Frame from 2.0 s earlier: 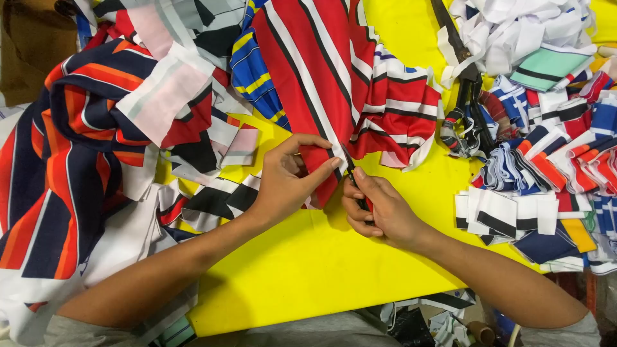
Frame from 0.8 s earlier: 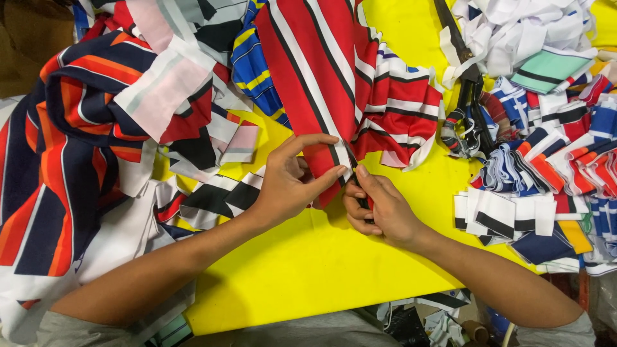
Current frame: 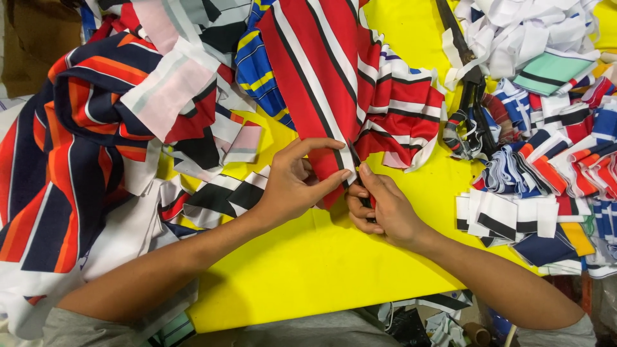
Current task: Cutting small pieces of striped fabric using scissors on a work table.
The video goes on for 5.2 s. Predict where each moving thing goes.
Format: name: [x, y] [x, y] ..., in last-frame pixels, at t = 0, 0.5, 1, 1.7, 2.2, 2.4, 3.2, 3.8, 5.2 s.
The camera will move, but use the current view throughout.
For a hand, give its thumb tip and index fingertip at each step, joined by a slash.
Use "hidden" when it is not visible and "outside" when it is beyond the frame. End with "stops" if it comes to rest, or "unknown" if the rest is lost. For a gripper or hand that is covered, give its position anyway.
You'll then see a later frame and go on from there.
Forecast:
left hand: [348, 173]/[343, 142] [340, 157]/[334, 137] [345, 160]/[338, 138] [348, 165]/[342, 141] [350, 170]/[345, 143] [350, 170]/[345, 144] [348, 176]/[344, 149] [349, 181]/[347, 152] [346, 164]/[339, 141]

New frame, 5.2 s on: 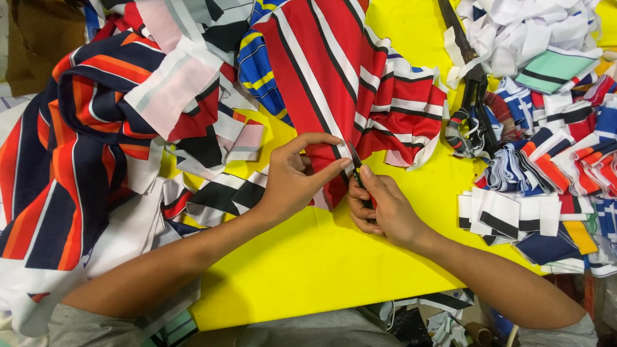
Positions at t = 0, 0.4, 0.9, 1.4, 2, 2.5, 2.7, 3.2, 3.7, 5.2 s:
left hand: [349, 162]/[342, 139] [348, 164]/[341, 140] [349, 165]/[342, 140] [352, 170]/[343, 142] [351, 173]/[343, 140] [352, 175]/[345, 142] [353, 175]/[345, 142] [351, 173]/[343, 139] [351, 175]/[343, 142] [340, 155]/[327, 129]

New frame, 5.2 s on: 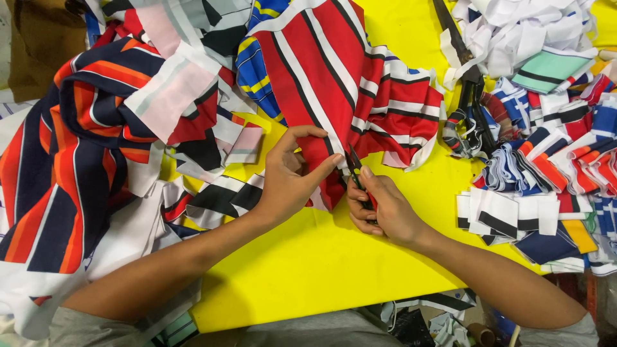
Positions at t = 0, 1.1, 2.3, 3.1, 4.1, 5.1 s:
left hand: [338, 156]/[324, 131] [346, 169]/[336, 138] [335, 152]/[330, 132] [341, 162]/[331, 142] [344, 168]/[334, 142] [349, 172]/[338, 144]

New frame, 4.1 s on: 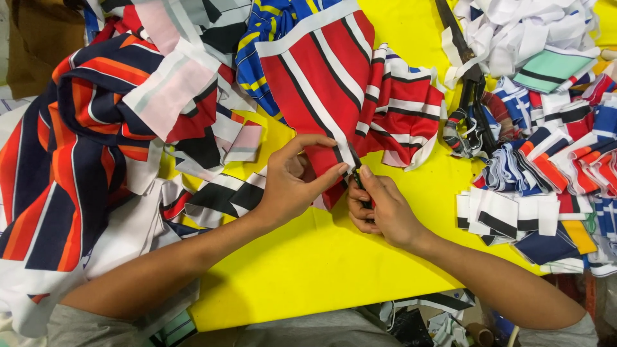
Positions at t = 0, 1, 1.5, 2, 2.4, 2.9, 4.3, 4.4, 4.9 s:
left hand: [344, 167]/[333, 141] [348, 172]/[338, 143] [349, 173]/[339, 143] [351, 176]/[342, 145] [351, 176]/[343, 147] [352, 179]/[345, 149] [347, 169]/[341, 148] [347, 169]/[341, 148] [351, 174]/[345, 151]

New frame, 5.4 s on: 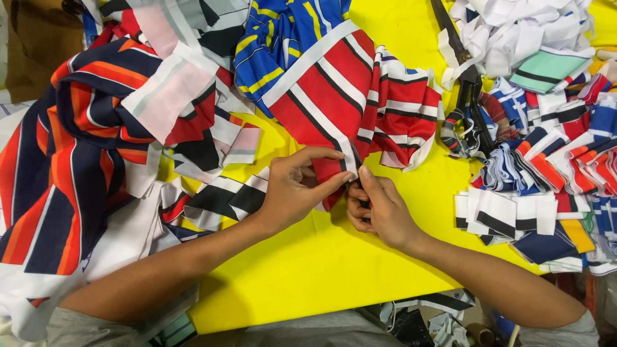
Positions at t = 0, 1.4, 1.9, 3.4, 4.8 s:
small red-handled thread snips: [362, 177] [357, 177] [394, 145] [377, 147] [383, 134]
left hand: [350, 176]/[345, 153] [330, 151]/[325, 132] [319, 136]/[323, 122] [311, 114]/[293, 89] [317, 131]/[316, 91]
right hand: [368, 165]/[363, 202] [366, 160]/[360, 201] [354, 156]/[386, 160] [359, 164]/[370, 164] [372, 138]/[381, 139]

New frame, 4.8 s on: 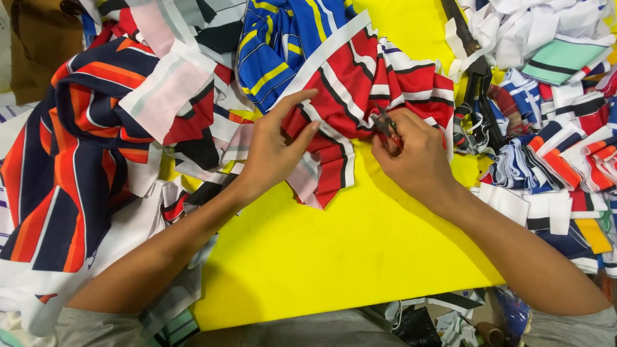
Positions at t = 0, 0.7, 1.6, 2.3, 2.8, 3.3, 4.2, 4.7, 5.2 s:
small red-handled thread snips: [388, 130] [387, 144] [373, 153] [365, 170] stops
left hand: [319, 127]/[316, 87] [329, 137]/[339, 117] [333, 144]/[325, 98] [336, 145]/[322, 94] [338, 154]/[325, 96] [339, 154]/[323, 96] [342, 158]/[316, 100] [343, 159]/[322, 97] [342, 165]/[329, 103]
right hand: [376, 135]/[385, 135] [359, 153]/[367, 149] [379, 144]/[376, 177] [367, 155]/[372, 193] [367, 155]/[372, 193] [364, 157]/[372, 195] stops

